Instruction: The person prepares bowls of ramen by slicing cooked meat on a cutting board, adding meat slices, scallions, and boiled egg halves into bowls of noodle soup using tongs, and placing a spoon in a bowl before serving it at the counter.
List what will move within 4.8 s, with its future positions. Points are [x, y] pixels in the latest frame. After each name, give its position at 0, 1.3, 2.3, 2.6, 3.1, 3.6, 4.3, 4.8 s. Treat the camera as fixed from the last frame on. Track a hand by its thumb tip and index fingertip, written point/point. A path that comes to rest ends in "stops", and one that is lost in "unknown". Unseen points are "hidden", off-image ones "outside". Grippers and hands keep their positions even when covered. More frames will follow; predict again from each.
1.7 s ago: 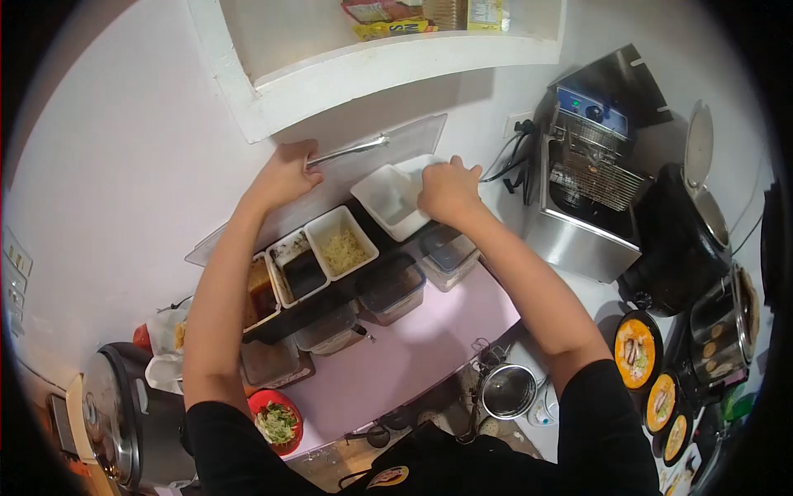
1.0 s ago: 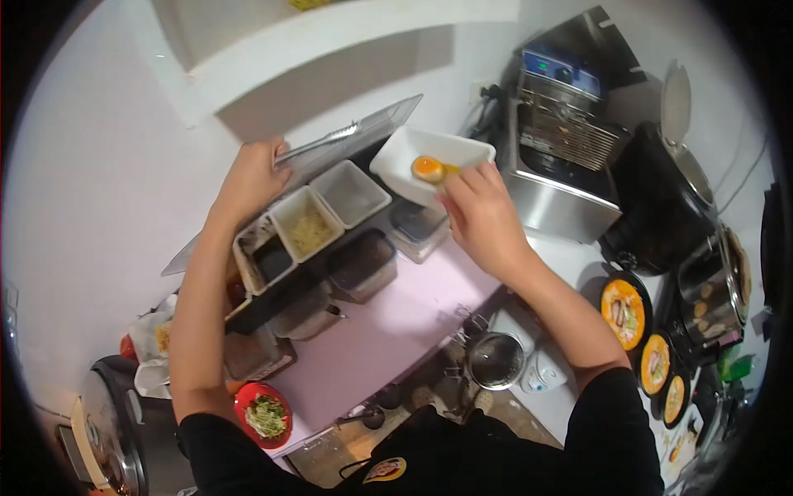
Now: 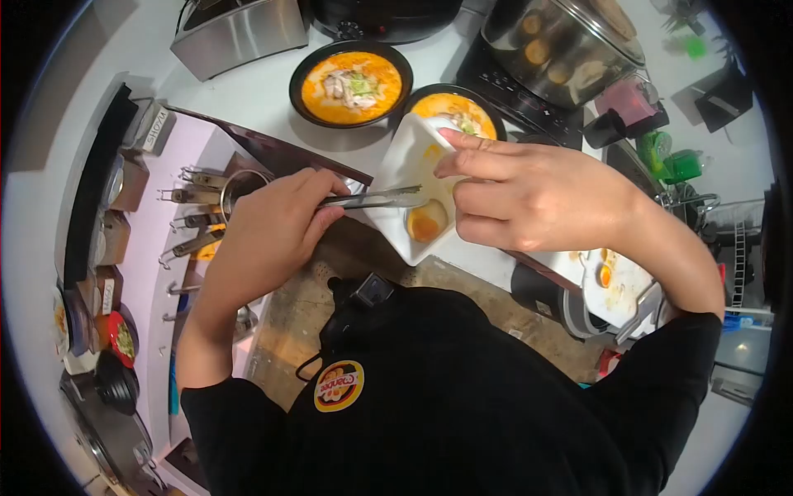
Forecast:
white rectangular plastic container: [415, 186] [438, 127] [276, 6] [161, 122] [158, 155] stops
small metal tongs: [372, 198] [393, 128] [153, 82] [68, 129] [91, 153] [574, 268] [589, 276] [540, 194]
boiled egg half: [426, 222] [440, 146] stops
boiled egg half: [605, 274] [605, 274] [605, 274] [605, 274] [605, 274] [605, 274] [605, 277] [572, 175]
left hand: [335, 209]/[332, 191] [365, 131]/[364, 129] [155, 111]/[149, 107] [80, 157]/[69, 154] [95, 169]/[103, 169] [552, 269]/[549, 266] [582, 282]/[575, 276] [520, 215]/[521, 206]
right hand: [489, 215]/[482, 210] [466, 127]/[450, 131] outside [176, 113]/[172, 111] [198, 139]/[183, 117] [572, 311]/[583, 304] [620, 293]/[619, 285] [622, 261]/[614, 243]

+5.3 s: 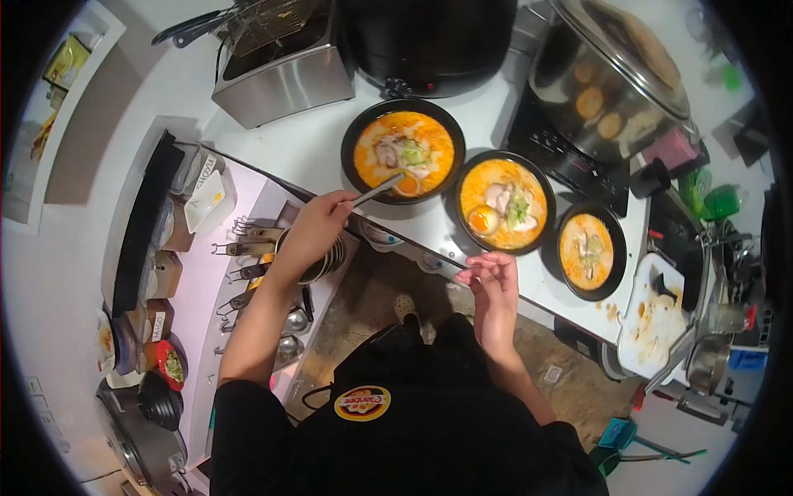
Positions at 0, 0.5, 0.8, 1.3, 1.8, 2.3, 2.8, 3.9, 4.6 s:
small metal tongs: [375, 191] [355, 197] [187, 207] hidden hidden hidden hidden hidden hidden
boiled egg half: [408, 184] [387, 181] stops
left hand: [348, 204]/[354, 201] [333, 229]/[331, 209] [184, 230]/[183, 221] [207, 198]/[207, 175] [276, 399]/[265, 382] outside outside outside outside
right hand: [487, 269]/[484, 256] [409, 241]/[408, 235] [336, 249]/[330, 241] [368, 319]/[372, 307] [465, 400]/[468, 396] [466, 380]/[466, 379] [382, 442]/[382, 436] [375, 446]/[381, 444] unknown

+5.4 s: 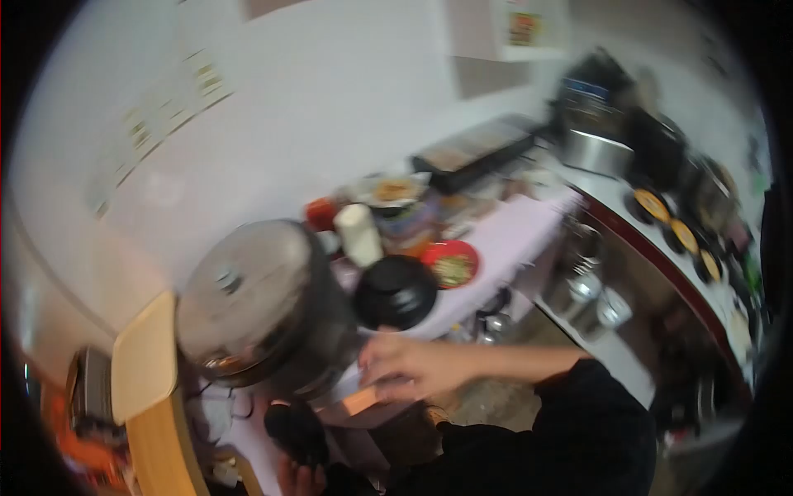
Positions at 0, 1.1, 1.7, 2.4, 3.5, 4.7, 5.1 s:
metal soup kettle lid: [647, 89] [647, 89] [646, 91] [670, 123] hidden hidden hidden
black soup spoon: [295, 436] [737, 312] [720, 270] [715, 262] [403, 462] [443, 444] [543, 429]
black soup spoon: [297, 436] [738, 312] [721, 270] [716, 262] [403, 461] [445, 442] [545, 427]
left hand: [313, 466]/[296, 448] [681, 139]/[678, 137] [636, 82]/[638, 84] [671, 120]/[671, 114] outside [366, 462]/[354, 445] [399, 456]/[389, 442]
right hand: [383, 398]/[362, 383] [735, 308]/[729, 311] [720, 268]/[714, 268] [714, 261]/[708, 262] [407, 471]/[407, 475] [433, 456]/[430, 462] [536, 439]/[532, 446]

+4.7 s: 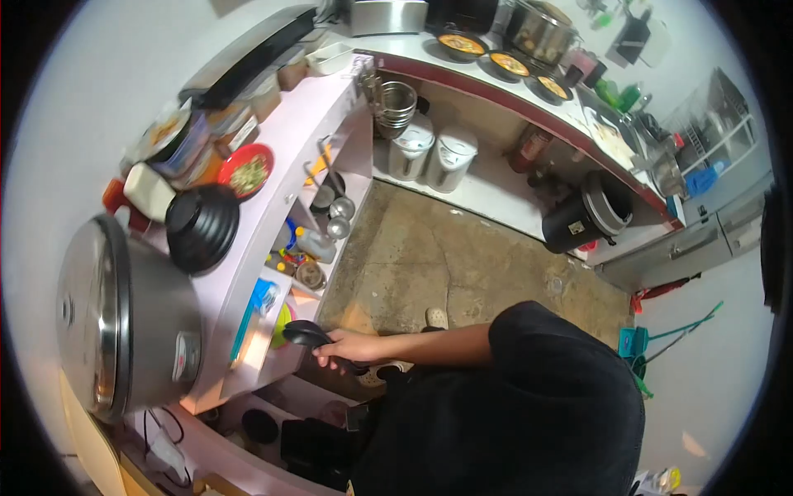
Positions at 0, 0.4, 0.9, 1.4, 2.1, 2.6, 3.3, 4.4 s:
black soup spoon: [317, 340] [415, 281] [375, 291] [428, 231] [573, 105] [555, 59] [500, 54] [504, 57]
black soup spoon: [318, 337] [418, 276] [378, 286] [433, 223] [578, 98] [560, 50] [562, 79] [565, 75]
left hand: [266, 398]/[247, 387] [296, 375]/[280, 367] [301, 372]/[286, 364] [288, 363]/[272, 358] [450, 38]/[451, 30] [543, 62]/[540, 56] [493, 61]/[490, 52] [447, 26]/[452, 32]
right hand: [315, 357]/[319, 364] [413, 293]/[414, 302] [372, 299]/[375, 310] [422, 233]/[427, 248] [575, 112]/[574, 113] [553, 58]/[548, 56] [571, 96]/[567, 85] [490, 47]/[486, 53]

